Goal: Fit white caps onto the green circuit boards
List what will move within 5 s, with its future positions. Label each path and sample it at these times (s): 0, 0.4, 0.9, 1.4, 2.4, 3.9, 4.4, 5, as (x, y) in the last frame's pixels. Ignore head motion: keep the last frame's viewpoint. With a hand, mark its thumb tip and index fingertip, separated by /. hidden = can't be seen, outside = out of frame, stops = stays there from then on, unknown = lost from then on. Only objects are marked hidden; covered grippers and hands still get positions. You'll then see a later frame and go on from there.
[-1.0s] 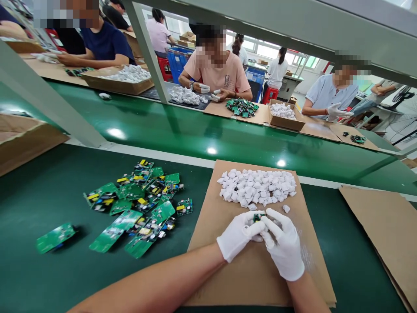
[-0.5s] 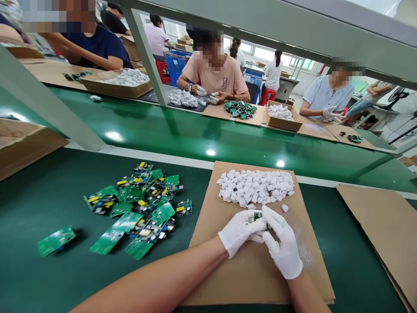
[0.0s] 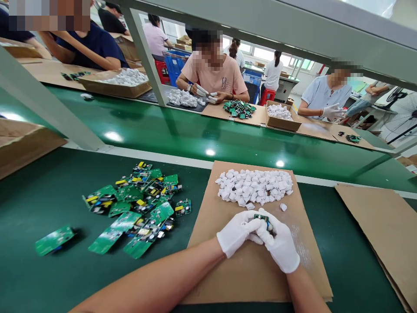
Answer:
small green circuit board: (262, 220) (264, 221) (265, 230) (268, 231) (265, 223) (286, 233) (230, 158) (190, 158)
left hand: (267, 223)/(268, 229) (270, 228)/(270, 225) (262, 223)/(268, 219) (265, 224)/(268, 221) (270, 227)/(270, 230) (264, 218)/(265, 216) (236, 158)/(231, 150) (215, 178)/(219, 168)
right hand: (261, 225)/(259, 209) (264, 223)/(259, 210) (267, 220)/(262, 206) (267, 222)/(261, 208) (265, 221)/(259, 209) (279, 215)/(281, 198) (276, 212)/(270, 204) (267, 211)/(267, 212)

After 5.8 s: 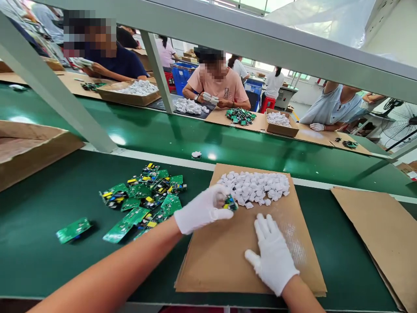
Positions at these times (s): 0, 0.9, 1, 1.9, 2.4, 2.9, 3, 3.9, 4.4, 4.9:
small green circuit board: (230, 203) (255, 219) (254, 217) (252, 213) (252, 213) (253, 215) (254, 216) (254, 217) (256, 219) (257, 221)
left hand: (234, 214)/(231, 203) (258, 227)/(259, 211) (258, 226)/(259, 211) (256, 220)/(258, 207) (262, 221)/(261, 215) (261, 219)/(262, 219) (260, 218)/(261, 218) (262, 223)/(265, 220) (258, 218)/(264, 219) (258, 222)/(262, 218)
right hand: (258, 245)/(261, 217) (276, 220)/(272, 209) (277, 215)/(273, 207) (261, 223)/(260, 210) (259, 222)/(255, 216) (254, 227)/(259, 208) (255, 225)/(262, 203) (259, 224)/(259, 205) (262, 217)/(259, 204) (259, 218)/(257, 206)

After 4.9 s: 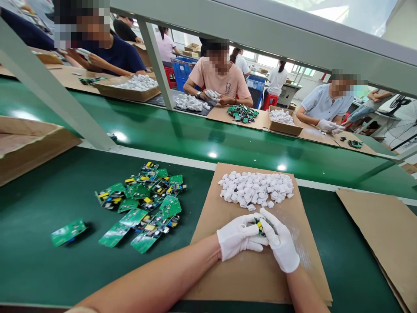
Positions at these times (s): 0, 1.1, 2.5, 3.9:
small green circuit board: (260, 226) (260, 219) (262, 217) (227, 152)
left hand: (262, 228)/(266, 223) (266, 226)/(268, 226) (266, 221)/(267, 228) (233, 153)/(229, 148)

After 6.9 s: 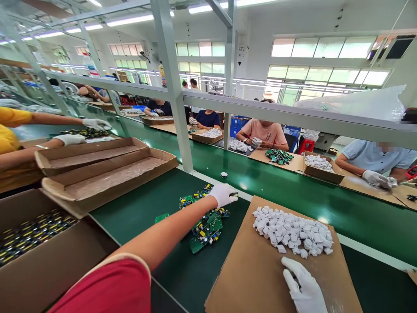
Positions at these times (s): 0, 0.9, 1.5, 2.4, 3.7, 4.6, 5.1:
small green circuit board: hidden (275, 267) (275, 267) (282, 255) (283, 251) stops
left hand: (241, 199)/(238, 198) (274, 270)/(279, 262) (271, 272)/(275, 264) (285, 266)/(288, 261) (284, 258)/(289, 251) stops
right hand: (287, 270)/(283, 261) (300, 263)/(293, 257) (288, 271)/(282, 260) (295, 252)/(299, 248) (294, 292)/(292, 265) (292, 298)/(292, 263) (308, 272)/(303, 262)

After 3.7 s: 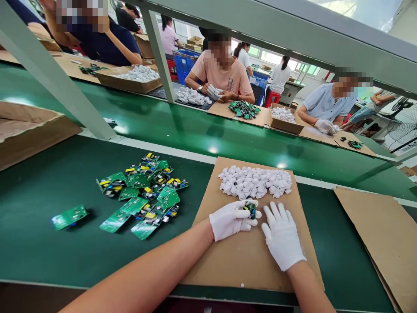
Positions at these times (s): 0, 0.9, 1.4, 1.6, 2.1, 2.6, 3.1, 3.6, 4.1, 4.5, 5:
left hand: (252, 214)/(257, 205) (253, 214)/(258, 206) (254, 213)/(258, 207) (252, 208)/(258, 204) (255, 209)/(258, 205) (257, 214)/(261, 209) (256, 212)/(258, 210) (259, 212)/(257, 215) (255, 207)/(255, 215) (255, 209)/(258, 214) (257, 212)/(258, 219)
right hand: (261, 232)/(260, 212) (259, 236)/(259, 211) (273, 216)/(269, 209) (266, 210)/(265, 209) (262, 215)/(263, 210) (261, 216)/(259, 211) (258, 216)/(254, 210) (254, 219)/(264, 197) (253, 219)/(259, 197) (254, 218)/(250, 210) (252, 217)/(251, 201)

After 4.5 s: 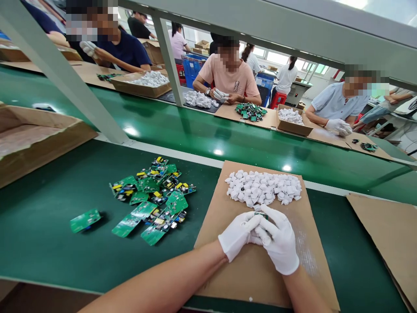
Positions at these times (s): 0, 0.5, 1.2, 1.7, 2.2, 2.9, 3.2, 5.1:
small green circuit board: (261, 217) (265, 222) (263, 228) (265, 228) (266, 221) (264, 217) (264, 220) (230, 152)
left hand: (264, 218)/(267, 223) (266, 221)/(267, 228) (263, 222)/(270, 220) (264, 222)/(265, 222) (267, 225)/(274, 222) (267, 223)/(271, 221) (267, 222)/(267, 226) (234, 152)/(231, 147)
right hand: (262, 227)/(258, 218) (261, 225)/(259, 208) (268, 221)/(265, 207) (265, 222)/(262, 205) (265, 221)/(260, 209) (270, 218)/(260, 207) (259, 226)/(259, 207) (258, 229)/(254, 212)

